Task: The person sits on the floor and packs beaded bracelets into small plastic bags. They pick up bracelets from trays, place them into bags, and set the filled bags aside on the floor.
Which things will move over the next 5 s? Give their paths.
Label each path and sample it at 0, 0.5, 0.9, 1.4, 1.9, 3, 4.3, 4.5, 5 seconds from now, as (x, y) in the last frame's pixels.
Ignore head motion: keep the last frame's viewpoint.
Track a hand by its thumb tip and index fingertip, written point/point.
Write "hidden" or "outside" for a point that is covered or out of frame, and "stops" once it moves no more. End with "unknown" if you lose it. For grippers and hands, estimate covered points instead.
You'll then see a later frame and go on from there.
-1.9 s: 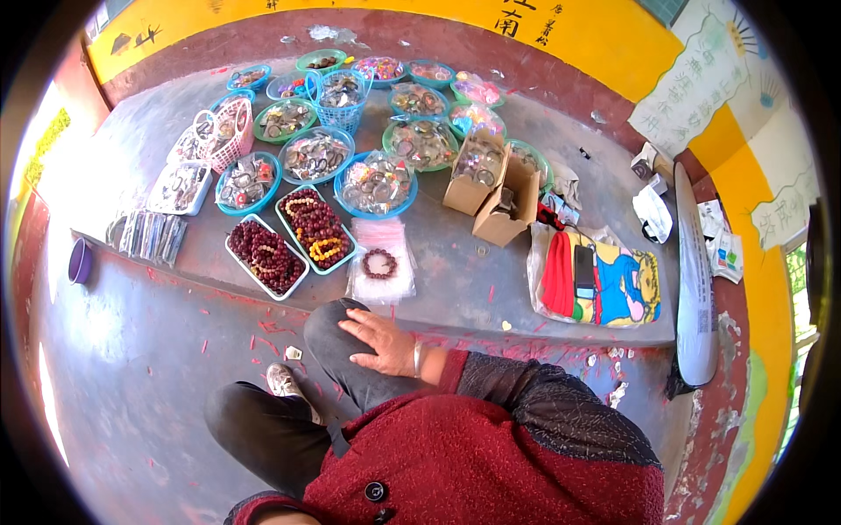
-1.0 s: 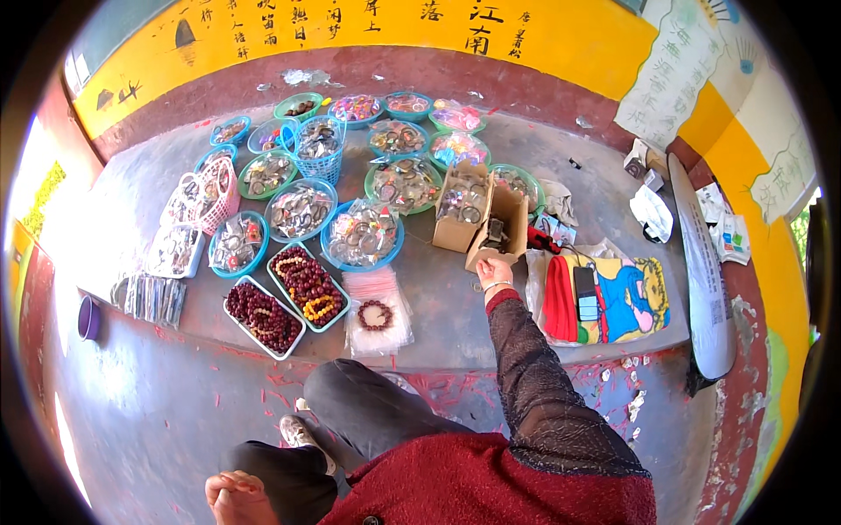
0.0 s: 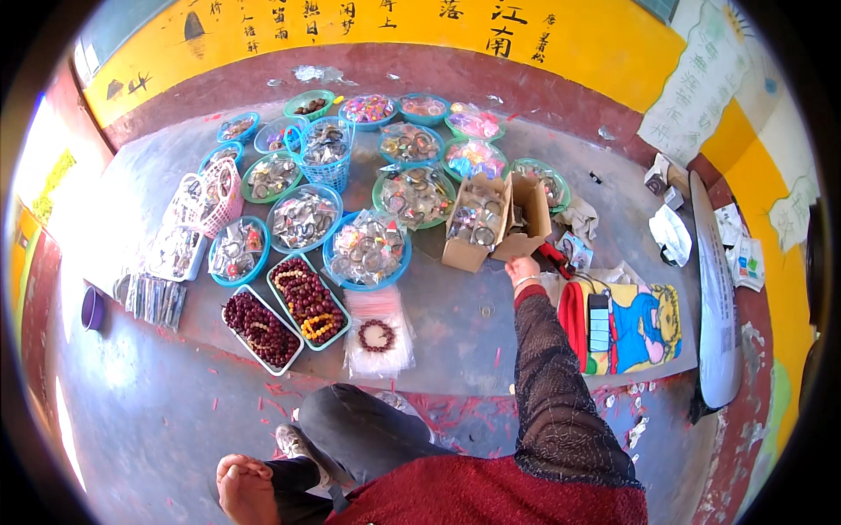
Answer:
cardboard box full of bagged bangles: (477, 224) (474, 220) (484, 207) stops
red and black strap: (555, 257) (555, 257) (555, 257) (546, 256) (621, 231) (630, 316) stops
left hand: (229, 468)/(236, 458) (246, 470)/(251, 468) (246, 458)/(251, 446) (242, 458)/(251, 445) (251, 435)/(261, 429) (257, 462)/(268, 454) (281, 491)/(275, 488) stops
right hand: (513, 260)/(516, 253) (451, 266)/(449, 250) (537, 259)/(534, 261) (542, 274)/(542, 277) (624, 250)/(625, 252) (532, 341)/(531, 339) (339, 434)/(329, 391) stops

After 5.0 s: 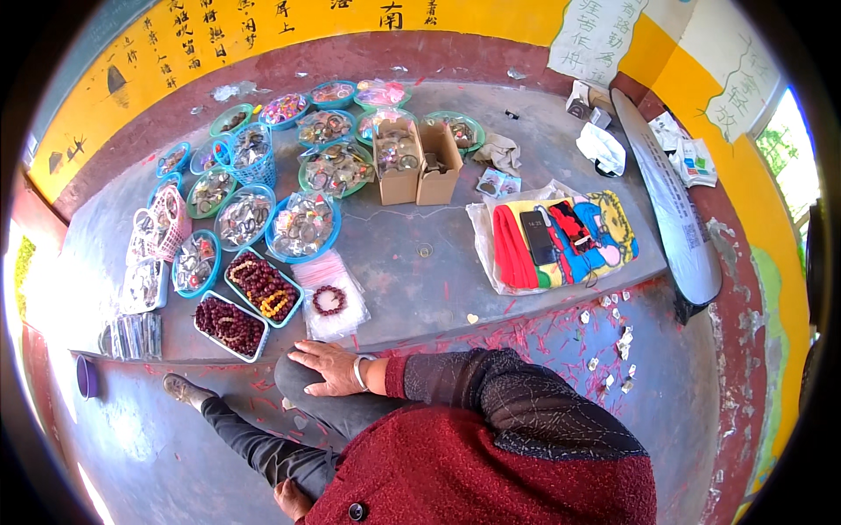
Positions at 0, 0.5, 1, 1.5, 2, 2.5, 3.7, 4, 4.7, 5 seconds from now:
dark red bead bracelet: (328, 301) (328, 301) (328, 301) (328, 301) (328, 301) (328, 301) (339, 304) (341, 303) (365, 295) (364, 293)
left hand: (293, 483)/(287, 480) (278, 481)/(282, 483) (276, 492)/(280, 494) (246, 492)/(242, 486) (220, 456)/(216, 454) (211, 364)/(219, 366) (242, 354)/(246, 356) (244, 353)/(248, 356) (250, 355)/(251, 359) (254, 355)/(257, 359)
right hand: (312, 391)/(293, 352) (312, 390)/(294, 351) (310, 388)/(293, 350) (317, 408)/(293, 378) (327, 424)/(301, 418) (345, 316)/(346, 309) (348, 297)/(348, 294) (350, 296)/(349, 293) (356, 283)/(360, 286) (354, 278)/(355, 269)

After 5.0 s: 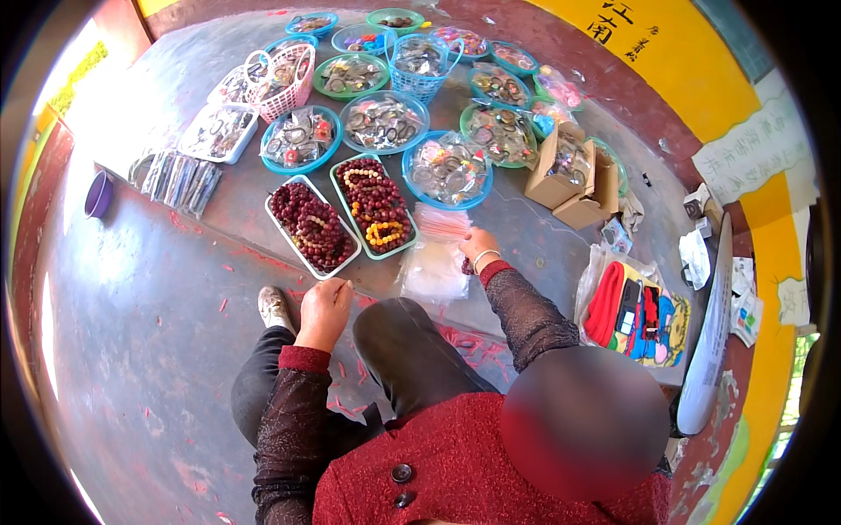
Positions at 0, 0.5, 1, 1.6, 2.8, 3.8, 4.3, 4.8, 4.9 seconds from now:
dark red bead bracelet: (468, 266) (474, 271) (469, 302) (364, 397) (375, 391) (409, 334) (423, 344) (410, 343) (410, 341)
clear zip bag: (438, 249) (439, 249) (423, 257) (316, 338) (338, 379) (365, 398) (367, 399) (359, 385) (355, 384)
left hand: (349, 285)/(346, 288) (355, 283)/(351, 286) (356, 279)/(355, 286) (297, 336)/(309, 340) (327, 360)/(324, 365) (354, 373)/(355, 353) (352, 372)/(353, 352) (337, 364)/(336, 356) (334, 363)/(331, 355)
right hand: (464, 245)/(467, 237) (468, 246)/(468, 246) (455, 267)/(453, 264) (342, 363)/(335, 355) (353, 357)/(355, 359) (428, 307)/(419, 303) (438, 367)/(431, 300) (427, 349)/(420, 320) (427, 347)/(421, 324)

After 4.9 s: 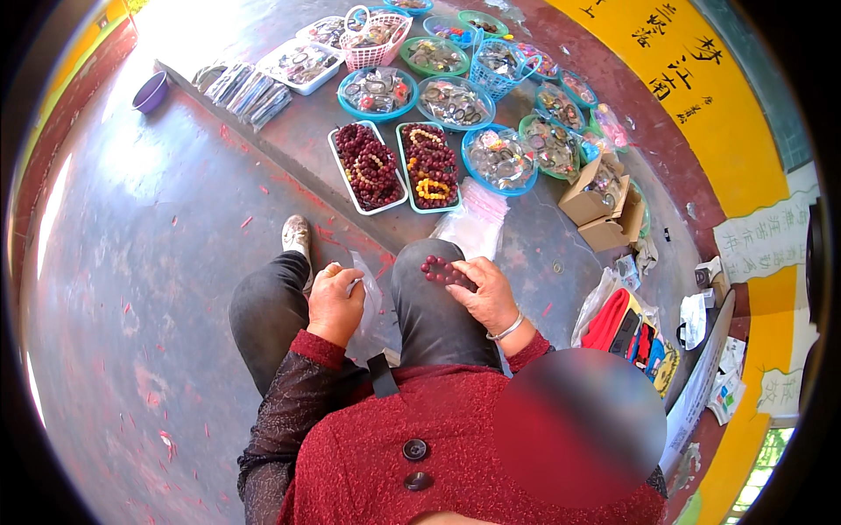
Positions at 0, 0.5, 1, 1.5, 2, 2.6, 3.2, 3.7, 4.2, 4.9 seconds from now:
dark red bead bracelet: (444, 273) (398, 290) (386, 303) (373, 303) (372, 278) (380, 301) (393, 281) (397, 286) (393, 306) (392, 319)
clear zip bag: (372, 308) (377, 321) (378, 328) (371, 329) (367, 314) (382, 290) (398, 266) (399, 261) (401, 283) (405, 290)
left hand: (359, 282)/(359, 273) (365, 287)/(364, 278) (373, 289)/(372, 279) (373, 282)/(378, 282) (341, 263)/(346, 258) (365, 280)/(370, 270) (369, 280)/(379, 270) (370, 286)/(379, 264) (381, 303)/(390, 290) (384, 308)/(397, 293)
right hand: (452, 290)/(454, 266) (426, 300)/(418, 281) (400, 309)/(400, 299) (400, 294)/(389, 286) (385, 310)/(384, 260) (408, 265)/(392, 270) (436, 238)/(407, 239) (434, 232)/(403, 237) (436, 234)/(421, 227) (436, 226)/(428, 229)

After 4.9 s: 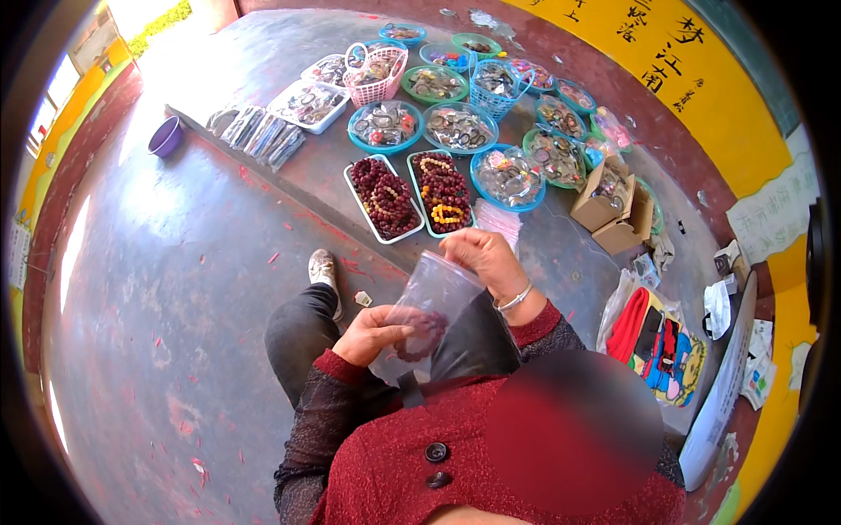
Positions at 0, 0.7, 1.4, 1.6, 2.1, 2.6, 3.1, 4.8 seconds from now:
dark red bead bracelet: (417, 335) (449, 284) (576, 297) (587, 301) (561, 239) (547, 229) stops
clear zip bag: (427, 308) (437, 260) (579, 287) (589, 292) (560, 231) (548, 225) stops
clear zip bag: hidden hidden hidden hidden hidden hidden (489, 242) (514, 259)
left hand: (409, 326)/(420, 312) (397, 304)/(407, 287) (397, 307)/(404, 304) (397, 309)/(405, 306) (397, 311)/(404, 307) (401, 308)/(407, 310) (342, 199)/(351, 200) (379, 230)/(386, 231)
right hand: (450, 248)/(444, 251) (468, 276)/(457, 266) (584, 295)/(581, 297) (592, 296)/(589, 296) (570, 238)/(565, 238) (543, 268)/(540, 272) (503, 223)/(501, 226) (529, 250)/(526, 254)

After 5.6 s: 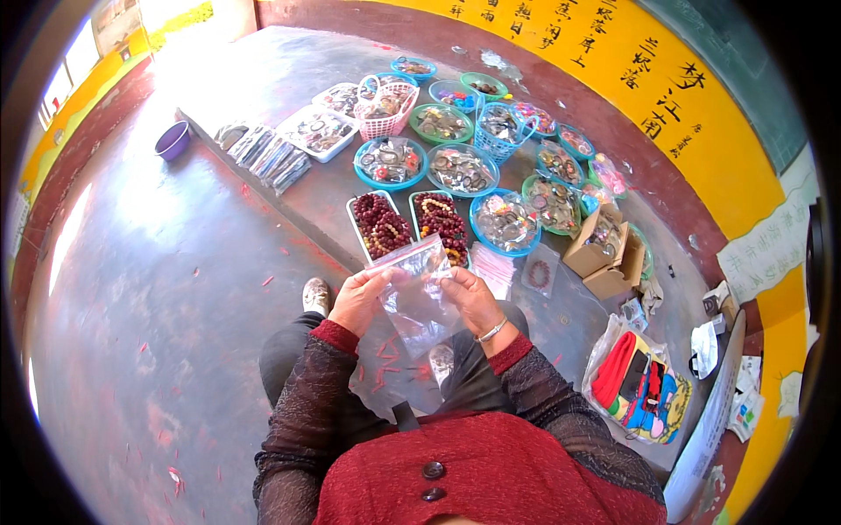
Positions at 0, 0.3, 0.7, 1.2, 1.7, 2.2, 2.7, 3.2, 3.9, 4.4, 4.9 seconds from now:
clear zip bag: (419, 294) (418, 292) (410, 322) (409, 308) (401, 303) (398, 311) (400, 315) (408, 326) (402, 326) (389, 316) (405, 317)
left hand: (387, 273)/(402, 270) (399, 291)/(403, 292) (401, 316)/(401, 313) (398, 296)/(393, 301) (392, 294)/(396, 294) (390, 303)/(381, 292) (386, 307)/(382, 313) (397, 310)/(393, 313) (392, 303)/(394, 300) (374, 297)/(381, 291) (385, 305)/(393, 298)
right hand: (443, 282)/(434, 278) (442, 282)/(437, 260) (424, 316)/(418, 313) (420, 299)/(424, 298) (411, 296)/(413, 299) (408, 303)/(414, 305) (411, 301)/(409, 290) (404, 348)/(408, 345) (395, 336)/(394, 326) (411, 296)/(406, 285) (450, 239)/(453, 214)

